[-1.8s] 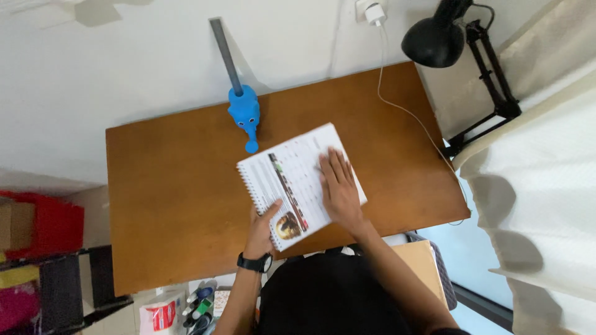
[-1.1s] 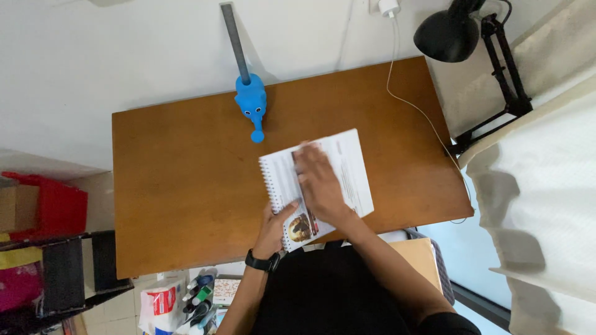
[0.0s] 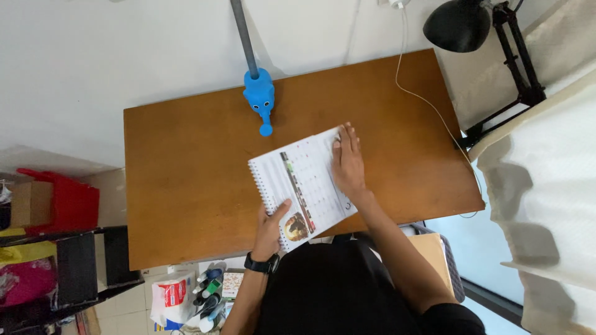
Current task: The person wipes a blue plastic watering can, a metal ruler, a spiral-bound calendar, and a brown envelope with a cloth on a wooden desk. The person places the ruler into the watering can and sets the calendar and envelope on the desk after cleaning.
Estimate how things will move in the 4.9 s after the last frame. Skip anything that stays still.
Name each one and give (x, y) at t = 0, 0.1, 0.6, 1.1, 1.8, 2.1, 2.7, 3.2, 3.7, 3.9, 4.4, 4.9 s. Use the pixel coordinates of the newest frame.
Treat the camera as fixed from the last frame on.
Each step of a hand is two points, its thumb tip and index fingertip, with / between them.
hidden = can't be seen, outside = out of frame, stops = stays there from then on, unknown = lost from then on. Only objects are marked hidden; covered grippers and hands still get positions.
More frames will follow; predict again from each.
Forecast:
white spiral-bound calendar: (306, 188) (293, 181) (296, 170) (283, 177) (321, 202) (322, 168) (321, 171) (323, 185) (299, 175) (317, 180) (313, 173) (307, 170)
small grey cloth: (341, 138) (341, 139) (339, 146) (338, 152) (323, 167) (318, 177) hidden hidden (336, 152) (347, 120) (299, 166) (316, 162)
left hand: (298, 189)/(271, 191) (282, 194)/(275, 189) (278, 176)/(270, 173) (268, 201)/(261, 191) (297, 209)/(303, 202) (264, 166)/(259, 160) (274, 168)/(287, 165) (276, 187)/(279, 183) (259, 177)/(269, 170) (284, 167)/(277, 170) (257, 172)/(274, 165) (253, 175)/(270, 163)
right hand: (337, 143)/(340, 127) (328, 158)/(329, 139) (294, 205)/(288, 181) (335, 149)/(334, 155) (308, 183)/(327, 172) (321, 178)/(321, 179) (291, 200)/(287, 179) (295, 158)/(288, 134) (331, 165)/(331, 143) (348, 127)/(350, 109) (293, 183)/(276, 165) (317, 176)/(306, 166)

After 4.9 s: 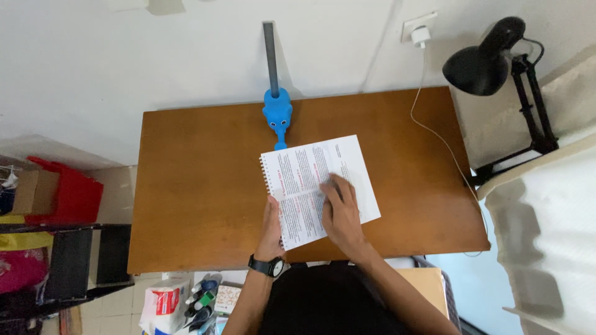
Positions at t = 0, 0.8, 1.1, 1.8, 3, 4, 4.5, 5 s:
white spiral-bound calendar: (319, 192) (320, 196) (305, 190) (289, 186) (296, 191) (302, 189) (331, 195) (323, 198)
small grey cloth: (331, 185) hidden hidden (350, 191) (343, 190) (346, 182) (357, 163) (370, 141)
left hand: (267, 191)/(284, 181) (265, 203)/(297, 191) (253, 201)/(277, 185) (251, 200)/(259, 182) (264, 199)/(269, 183) (272, 199)/(277, 182) (282, 196)/(291, 190) (278, 201)/(283, 196)
right hand: (331, 200)/(320, 188) (320, 190)/(315, 170) (303, 230)/(282, 211) (355, 204)/(350, 184) (345, 194)/(344, 181) (345, 187)/(349, 172) (301, 189)/(296, 166) (371, 142)/(368, 148)

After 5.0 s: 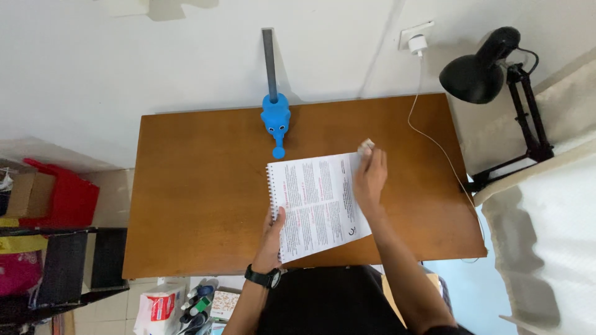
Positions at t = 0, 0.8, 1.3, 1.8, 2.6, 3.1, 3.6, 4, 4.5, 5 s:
white spiral-bound calendar: (319, 206) (325, 205) (298, 194) (297, 184) (338, 211) (338, 216) (327, 196) (325, 201) (314, 193) (309, 192)
small grey cloth: (366, 149) (338, 147) (342, 165) (338, 189) (352, 198) (346, 188) (314, 195) (351, 144) (330, 181) (335, 180)
left hand: (275, 208)/(280, 203) (294, 206)/(293, 190) (266, 201)/(264, 192) (273, 185)/(266, 179) (304, 208)/(286, 185) (315, 209)/(305, 218) (302, 195)/(299, 196) (295, 202)/(293, 192) (283, 198)/(280, 192) (276, 198)/(274, 189)
right hand: (368, 151)/(364, 156) (342, 164)/(344, 144) (341, 167)/(339, 165) (343, 202)/(339, 189) (348, 208)/(346, 198) (345, 194)/(342, 185) (310, 219)/(302, 203) (341, 164)/(343, 142) (334, 205)/(328, 184) (329, 206)/(326, 183)

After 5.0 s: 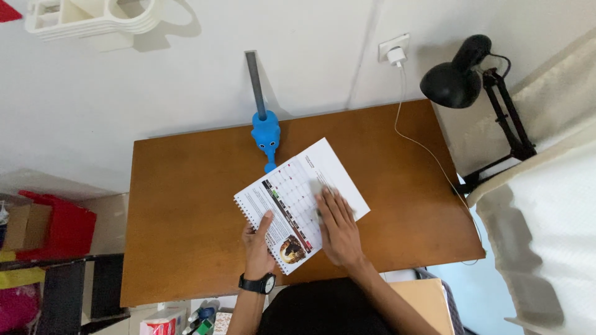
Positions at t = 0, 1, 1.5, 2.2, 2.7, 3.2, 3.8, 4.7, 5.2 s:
white spiral-bound calendar: (302, 206) (303, 204) (306, 209) (318, 219) (324, 225) (325, 234) (311, 215) (297, 211) (305, 205)
small grey cloth: (326, 193) (303, 207) (287, 221) (365, 196) (303, 192) (303, 179) (300, 214) (338, 202) (354, 202)
left hand: (269, 214)/(267, 205) (276, 213)/(274, 205) (266, 207)/(270, 210) (278, 203)/(270, 201) (290, 220)/(297, 233) (285, 219)/(296, 240) (262, 196)/(284, 201) (246, 209)/(275, 208) (267, 207)/(268, 199)
right hand: (322, 219)/(318, 196) (307, 229)/(304, 202) (289, 250)/(279, 229) (342, 198)/(350, 204) (295, 221)/(286, 200) (292, 204)/(285, 183) (293, 243)/(297, 240) (335, 199)/(334, 196) (350, 198)/(346, 198)

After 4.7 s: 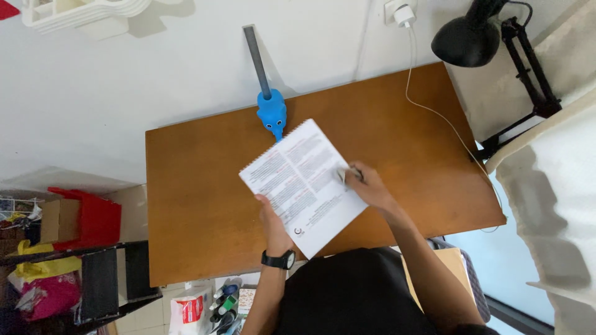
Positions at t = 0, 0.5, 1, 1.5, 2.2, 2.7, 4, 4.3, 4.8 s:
white spiral-bound calendar: (306, 187) (314, 180) (308, 177) (296, 179) (318, 199) (319, 176) (312, 196) (308, 188) (316, 191)
small grey cloth: (348, 176) (364, 175) (310, 192) (338, 176) (348, 159) (334, 189) (344, 177) (362, 184) (388, 210)
left hand: (255, 187)/(284, 185) (276, 184)/(277, 177) (270, 178)/(272, 173) (262, 181)/(264, 174) (280, 195)/(284, 185) (283, 185)/(293, 180) (279, 238)/(287, 210) (278, 233)/(287, 198) (273, 230)/(281, 209)
right hand: (345, 173)/(344, 171) (360, 171)/(357, 171) (307, 220)/(295, 202) (337, 196)/(332, 176) (344, 157)/(343, 151) (340, 198)/(341, 185) (332, 196)/(328, 177) (353, 175)/(352, 180) (394, 201)/(394, 201)

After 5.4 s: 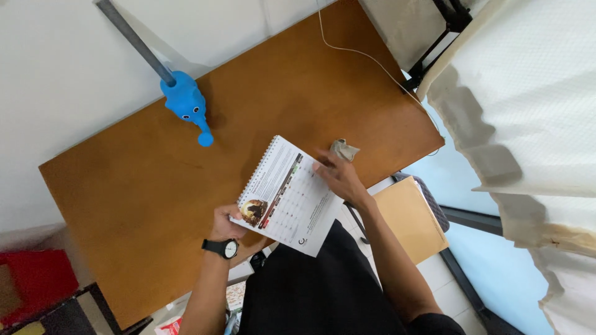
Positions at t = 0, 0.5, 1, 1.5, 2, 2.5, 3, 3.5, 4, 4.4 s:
white spiral-bound calendar: (292, 195) (292, 194) (280, 201) (275, 196) (273, 187) (270, 177) (265, 176) (266, 175) (266, 171) (273, 169)
left hand: (239, 220)/(257, 198) (261, 193)/(265, 181) (253, 207)/(250, 184) (247, 211)/(241, 180) (242, 211)/(229, 172) (229, 199)/(218, 185) (220, 199)/(216, 187) (229, 203)/(220, 181) (226, 197)/(221, 184) (226, 190)/(218, 188)
right hand: (314, 169)/(315, 152) (316, 167)/(319, 158) (295, 174)/(294, 168) (293, 169)/(294, 162) (301, 160)/(301, 153) (303, 158)/(308, 147) (302, 161)/(310, 145) (301, 164)/(307, 145) (297, 166)/(305, 148) (309, 162)/(317, 156)

